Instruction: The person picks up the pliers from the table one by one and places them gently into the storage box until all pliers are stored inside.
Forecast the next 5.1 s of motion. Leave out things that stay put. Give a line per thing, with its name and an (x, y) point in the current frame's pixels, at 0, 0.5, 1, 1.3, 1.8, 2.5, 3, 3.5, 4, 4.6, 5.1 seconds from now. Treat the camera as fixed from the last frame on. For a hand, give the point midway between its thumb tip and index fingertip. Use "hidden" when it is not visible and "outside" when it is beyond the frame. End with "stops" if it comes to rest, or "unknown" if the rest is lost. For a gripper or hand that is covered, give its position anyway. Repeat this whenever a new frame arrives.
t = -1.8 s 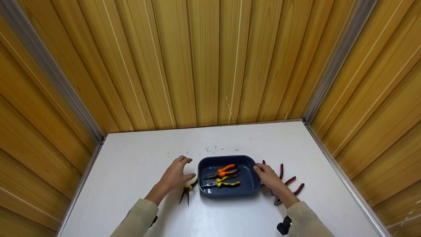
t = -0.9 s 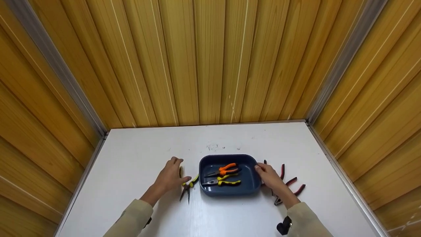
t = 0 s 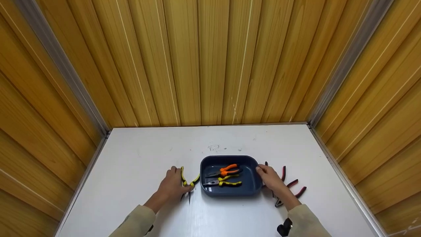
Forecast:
small yellow and black needle-nose pliers: (188, 185) (188, 185) (185, 182) (181, 181) (180, 180) (179, 179) (177, 175) (180, 171) (185, 172) (193, 171) (200, 170)
left hand: (191, 182) (193, 181) (189, 180) (186, 182) (187, 182) (185, 182) (184, 178) (187, 174) (193, 174) (200, 173) (206, 172)

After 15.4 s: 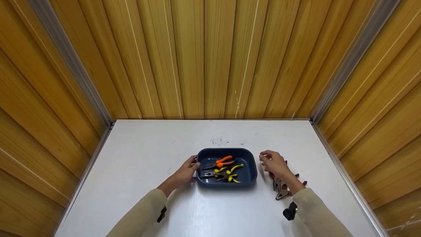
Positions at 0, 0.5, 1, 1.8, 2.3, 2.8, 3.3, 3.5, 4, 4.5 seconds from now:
right hand: (263, 157) (265, 158) (269, 158) (276, 159) (282, 161) (282, 169) (277, 168) (276, 166) (276, 168) (277, 174)

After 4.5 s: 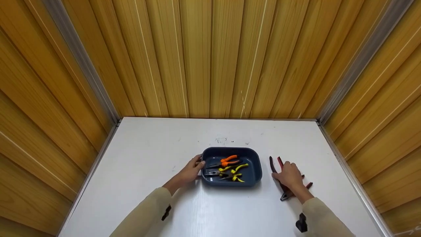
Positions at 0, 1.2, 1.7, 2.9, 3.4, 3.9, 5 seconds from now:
red and black long-nose pliers: (279, 174) (274, 171) (274, 167) (270, 161) (267, 160) (266, 160) (257, 158)
right hand: (282, 175) (276, 170) (275, 167) (269, 160) (267, 159) (265, 158) (256, 157)

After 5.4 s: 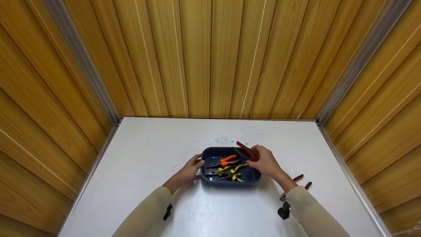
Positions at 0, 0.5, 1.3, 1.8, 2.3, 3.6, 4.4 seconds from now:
red and black long-nose pliers: (254, 159) (251, 159) (244, 160) (239, 161) (234, 164) (228, 165) (229, 166)
right hand: (252, 159) (248, 159) (241, 160) (238, 162) (233, 165) (227, 167) (229, 165)

